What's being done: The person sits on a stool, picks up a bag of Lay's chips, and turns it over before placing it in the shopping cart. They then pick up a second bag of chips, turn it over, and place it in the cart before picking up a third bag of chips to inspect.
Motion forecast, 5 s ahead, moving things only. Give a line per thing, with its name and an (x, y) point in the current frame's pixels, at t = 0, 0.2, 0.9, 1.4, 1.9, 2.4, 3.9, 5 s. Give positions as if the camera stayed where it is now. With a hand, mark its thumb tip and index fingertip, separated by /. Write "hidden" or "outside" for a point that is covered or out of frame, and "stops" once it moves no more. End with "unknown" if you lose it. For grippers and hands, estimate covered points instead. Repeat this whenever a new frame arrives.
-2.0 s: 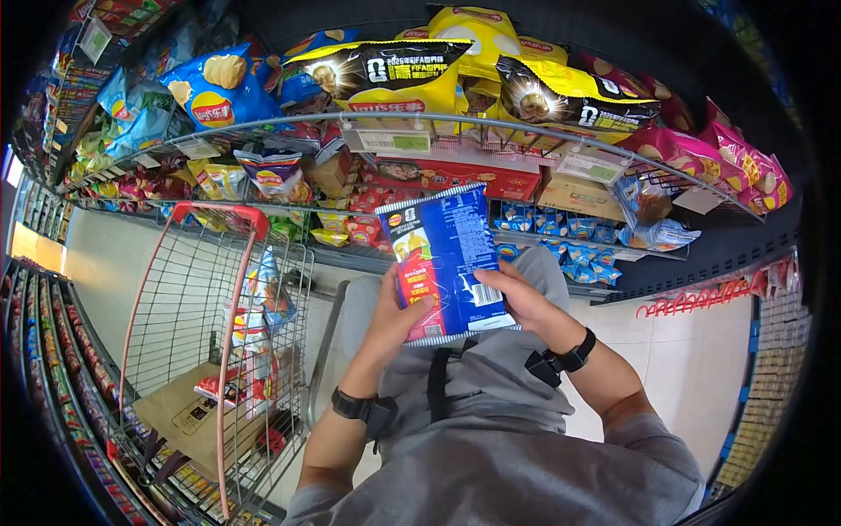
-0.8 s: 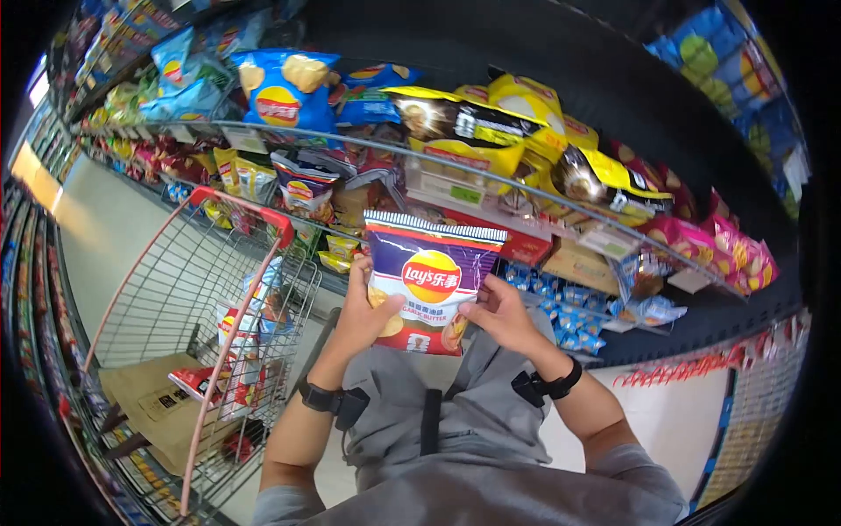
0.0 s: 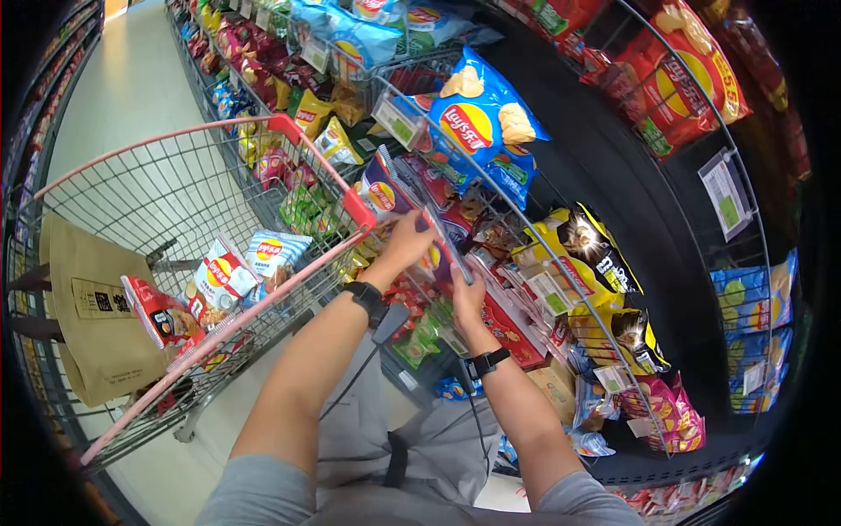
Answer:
white and red Lay's chip bag: (160, 314) (160, 314) (160, 314) (160, 314) (157, 306) (102, 171) (478, 388) (492, 372)
left hand: (436, 229)/(420, 212) (431, 236)/(416, 215) (354, 223)/(347, 223) (109, 253)/(106, 260) (138, 270)/(137, 276) (93, 78)/(112, 73) (486, 414)/(478, 375) (491, 419)/(495, 367)
right hand: (453, 266)/(461, 260) (460, 267)/(461, 262) (359, 239)/(354, 234) (104, 205)/(107, 208) (127, 275)/(141, 271) (120, 165)/(127, 151) (508, 417)/(497, 395) (507, 409)/(517, 376)

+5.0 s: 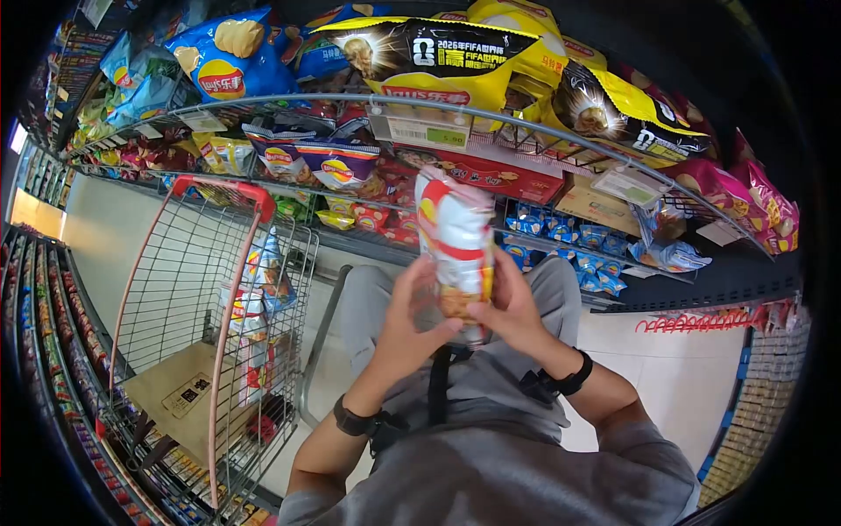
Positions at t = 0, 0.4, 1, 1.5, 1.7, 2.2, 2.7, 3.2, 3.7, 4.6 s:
white and red Lay's chip bag: (456, 254) (416, 253) (463, 295) (472, 303) (472, 296) (448, 277) (453, 271) (450, 272) (462, 259) (452, 261)
left hand: (459, 323)/(429, 259) (426, 288)/(401, 258) (444, 340)/(428, 288) (452, 345)/(439, 285) (458, 334)/(435, 272) (434, 295)/(422, 266) (441, 298)/(430, 270) (436, 294)/(429, 273) (441, 306)/(412, 261) (431, 275)/(410, 233)
right hand: (470, 304)/(478, 249) (475, 329)/(475, 260) (500, 326)/(497, 267) (511, 297)/(502, 275) (506, 287)/(500, 270) (479, 312)/(475, 276) (488, 292)/(478, 268) (480, 299)/(474, 269) (483, 299)/(483, 265) (485, 261)/(485, 232)

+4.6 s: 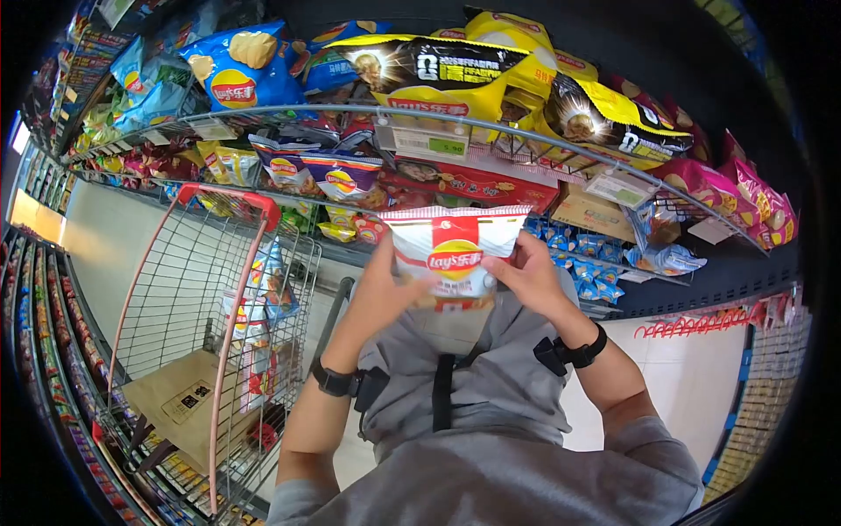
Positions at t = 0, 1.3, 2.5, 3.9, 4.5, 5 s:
white and red Lay's chip bag: (452, 267) (412, 191) (426, 193) stops
white and red Lay's chip bag: (244, 313) (244, 313) (248, 325) (496, 297) (447, 311) (428, 317)
left hand: (433, 277)/(412, 238) (356, 202)/(356, 188) (225, 302)/(227, 303) (489, 315)/(464, 250) (432, 315)/(420, 291) (415, 327)/(393, 294)
right hand: (484, 263)/(484, 236) (409, 221)/(400, 202) (238, 308)/(247, 302) (507, 322)/(509, 285) (468, 333)/(467, 297) (450, 321)/(442, 300)

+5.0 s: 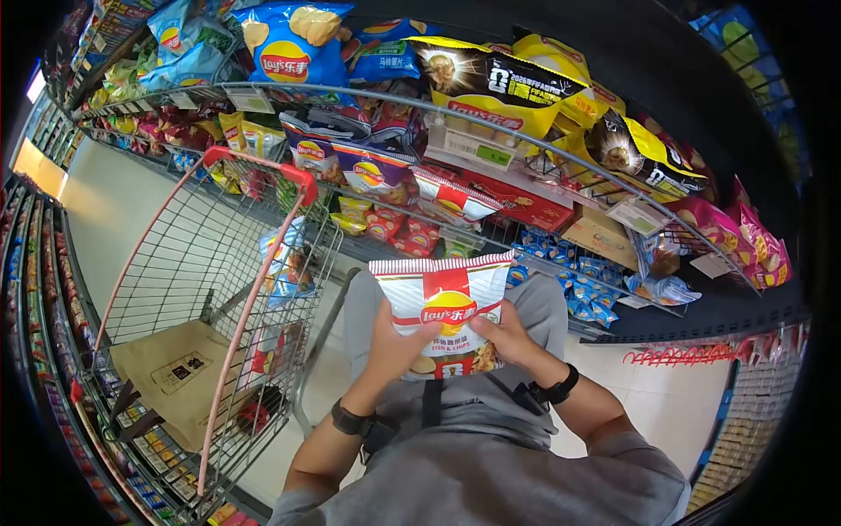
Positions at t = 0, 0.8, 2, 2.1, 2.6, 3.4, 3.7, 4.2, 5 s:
white and red Lay's chip bag: (445, 316) (428, 275) (458, 323) (458, 322) (462, 322) (445, 296) (459, 286) (457, 292) (455, 295)
left hand: (438, 323)/(417, 290) (451, 303)/(426, 274) (456, 338)/(451, 299) (457, 335)/(451, 296) unknown
right hand: (470, 321)/(462, 301) (480, 343)/(478, 283) (499, 307)/(491, 286) (499, 303)/(492, 284) (502, 301)/(497, 283) (484, 320)/(478, 283) (490, 295)/(480, 280) (486, 299)/(474, 283) (483, 304)/(472, 289)

